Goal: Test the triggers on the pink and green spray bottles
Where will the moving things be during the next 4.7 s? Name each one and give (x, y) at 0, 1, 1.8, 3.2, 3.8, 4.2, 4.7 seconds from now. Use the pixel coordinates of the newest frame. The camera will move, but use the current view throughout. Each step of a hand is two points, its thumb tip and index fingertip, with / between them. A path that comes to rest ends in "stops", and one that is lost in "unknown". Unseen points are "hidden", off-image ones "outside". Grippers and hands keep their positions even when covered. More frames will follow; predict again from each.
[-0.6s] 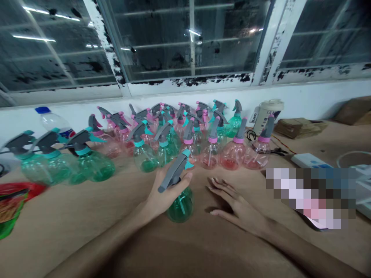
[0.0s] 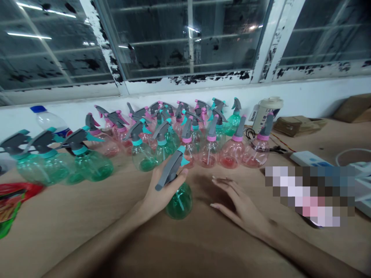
green spray bottle with grey and teal trigger head: (178, 192) (174, 198) (174, 198) stops
left hand: (186, 172)/(180, 173) (179, 180)/(182, 178) (179, 180)/(184, 175) (180, 181)/(180, 181) (180, 181)/(183, 181) (185, 180)/(187, 178) (195, 184)/(190, 162)
right hand: (216, 207)/(212, 185) (212, 214)/(208, 194) (212, 213)/(207, 191) (213, 208)/(209, 191) stops

